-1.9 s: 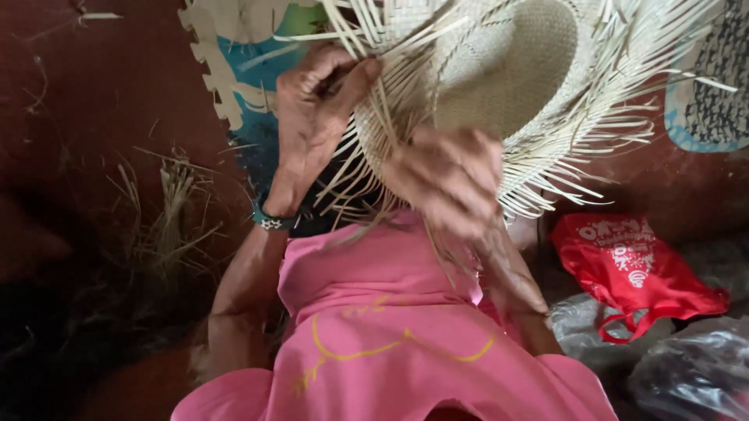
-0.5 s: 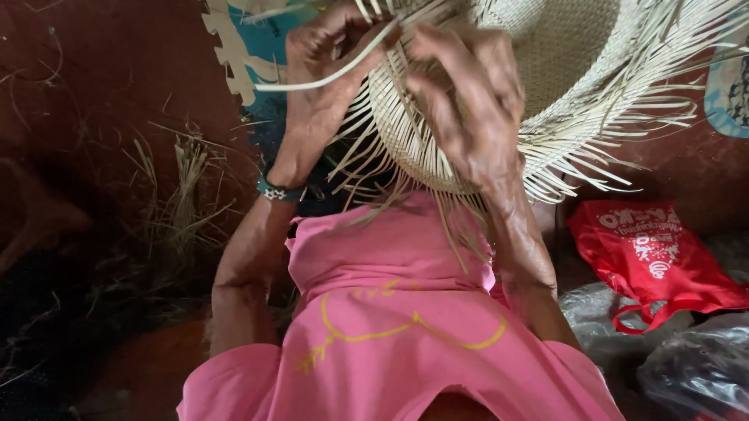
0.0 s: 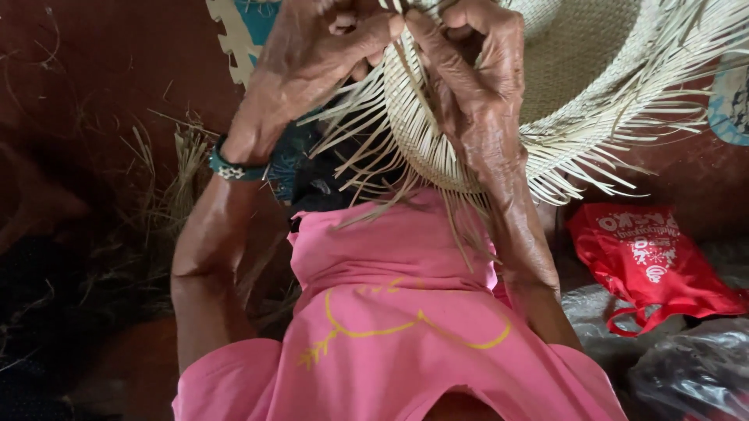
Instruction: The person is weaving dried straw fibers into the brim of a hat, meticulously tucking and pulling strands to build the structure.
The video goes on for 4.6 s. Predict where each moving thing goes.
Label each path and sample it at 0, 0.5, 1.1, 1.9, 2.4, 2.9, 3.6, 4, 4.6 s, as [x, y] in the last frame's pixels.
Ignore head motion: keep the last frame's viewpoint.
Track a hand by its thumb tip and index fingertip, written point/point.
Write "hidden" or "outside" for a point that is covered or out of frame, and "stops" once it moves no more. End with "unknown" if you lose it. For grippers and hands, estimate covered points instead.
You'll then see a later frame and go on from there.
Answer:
woven straw hat: [556, 53] [544, 54] [535, 46] [538, 43] [536, 42] [544, 48] [541, 58] [546, 51] [547, 52]
left hand: [400, 34]/[392, 25] [357, 43]/[379, 29] [386, 37]/[376, 35] [383, 48]/[387, 33] [388, 48]/[386, 37] [380, 67]/[390, 29] [400, 65]/[401, 43] [406, 51]/[406, 44] [405, 60]/[401, 44]
right hand: [411, 36]/[446, 21] [410, 38]/[438, 26] [406, 53]/[416, 56] [418, 18]/[425, 21] [410, 54]/[415, 27] [395, 41]/[399, 29] [414, 21]/[423, 6] [413, 55]/[425, 43] [416, 21]/[421, 9]

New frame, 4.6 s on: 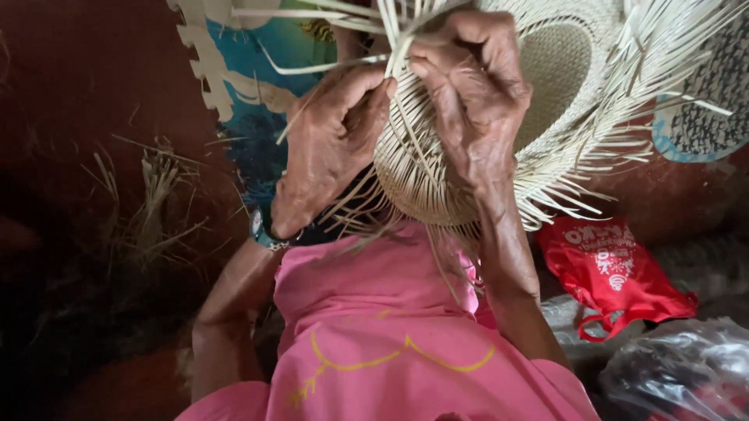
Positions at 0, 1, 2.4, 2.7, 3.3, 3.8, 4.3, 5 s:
woven straw hat: [527, 88] [527, 91] [529, 131] [521, 132] [527, 126] [532, 128] [521, 133] [518, 132]
left hand: [391, 89]/[388, 75] [391, 77]/[378, 79] [398, 79]/[379, 91] [398, 85]/[382, 77] [386, 89]/[385, 86] [395, 95]/[392, 96] [387, 92]/[390, 87] [402, 88]/[393, 88]
right hand: [403, 55]/[408, 45] [401, 100]/[396, 94] [419, 114]/[422, 83] [411, 95]/[429, 69] [423, 103]/[415, 92] [409, 102]/[428, 108] [413, 84]/[424, 85] unknown

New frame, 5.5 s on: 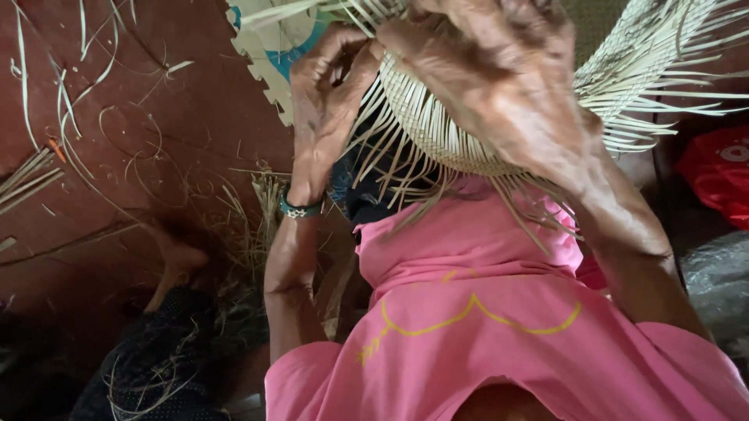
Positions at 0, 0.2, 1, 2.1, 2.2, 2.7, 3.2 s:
left hand: [382, 49]/[375, 53] [382, 50]/[374, 50] [380, 51]/[381, 55] [375, 48]/[373, 51] [379, 49]/[375, 48] [385, 46]/[380, 30] [379, 44]/[370, 37]
right hand: [406, 39]/[388, 24] [407, 49]/[371, 23] [401, 56]/[384, 53] [406, 58]/[386, 51] [406, 58]/[389, 48] [401, 33]/[393, 21] [392, 42]/[400, 32]

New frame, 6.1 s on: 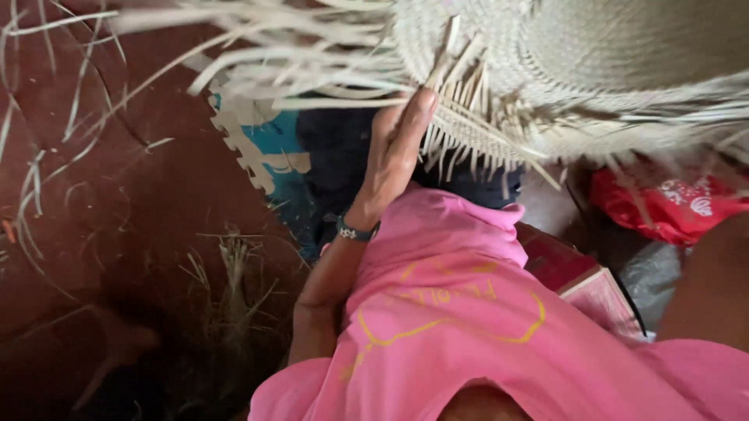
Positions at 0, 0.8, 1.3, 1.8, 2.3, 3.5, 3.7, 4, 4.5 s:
woven straw hat: [609, 53] [578, 40] [535, 1] [555, 5] [549, 12] [557, 15] [566, 18] [561, 19] [559, 29]
left hand: [425, 105]/[437, 111] [400, 73]/[414, 75] [403, 75]/[412, 68] [408, 68]/[404, 68] [420, 69]/[408, 53] [417, 81]/[413, 85] [423, 72]/[424, 70] [394, 70]/[397, 66] [407, 71]/[401, 59]

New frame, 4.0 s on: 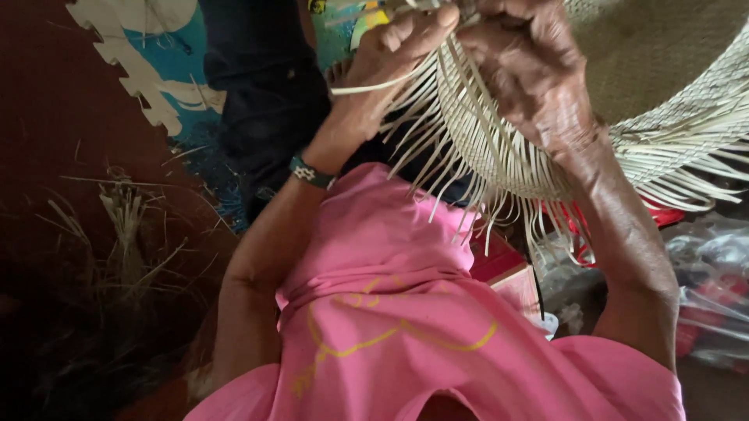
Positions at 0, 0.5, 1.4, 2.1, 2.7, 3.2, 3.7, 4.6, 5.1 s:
woven straw hat: [626, 53] [626, 64] [626, 62] [630, 63] [622, 59] [622, 57] [629, 64] [631, 71] [624, 68]
left hand: [419, 38]/[423, 34] [442, 47]/[444, 30] [438, 59]/[441, 53] [451, 62]/[451, 55] [455, 63]/[452, 62] [465, 55]/[456, 63] [467, 62]/[459, 70] [472, 60]/[474, 48] [471, 54]/[475, 52]
right hand: [470, 51]/[462, 36] [474, 83]/[473, 61] [469, 66]/[468, 59] [489, 81]/[487, 65] [466, 74]/[480, 60] [621, 40]/[617, 41] [487, 62]/[464, 28] [484, 37]/[480, 29] [509, 56]/[483, 46]

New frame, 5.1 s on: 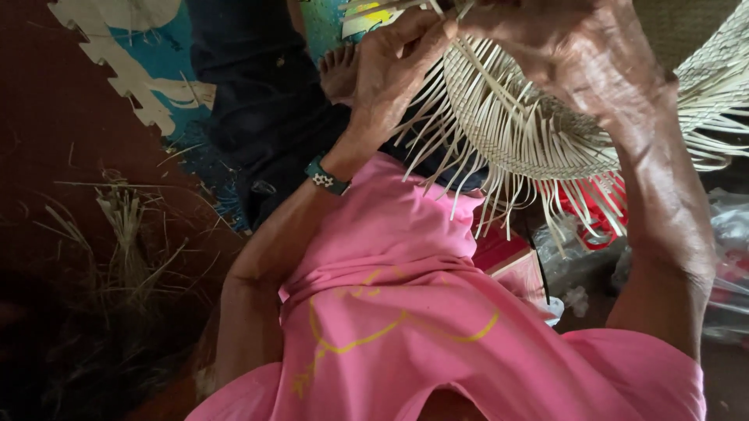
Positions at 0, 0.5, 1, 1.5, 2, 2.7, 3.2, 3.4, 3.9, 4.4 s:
woven straw hat: [620, 37] [626, 36] [617, 0] [611, 13] [612, 23] [614, 36] [596, 47] [596, 50] [595, 56] [607, 60]
left hand: [454, 35]/[460, 32] [455, 38]/[454, 27] [447, 37]/[444, 10] [445, 37]/[444, 21] [450, 37]/[449, 35] [442, 58]/[441, 41] [432, 33]/[419, 59] [407, 18]/[416, 52] [422, 47]/[413, 53] [350, 83]/[358, 61]
right hand: [496, 33]/[467, 25] [481, 18]/[471, 6] [455, 20]/outside [449, 38]/[447, 20] [503, 55]/[498, 48] [469, 45]/[438, 18] [456, 60]/[451, 11] [456, 60]/[449, 26] [460, 37]/[453, 24] [460, 28]/[477, 41]

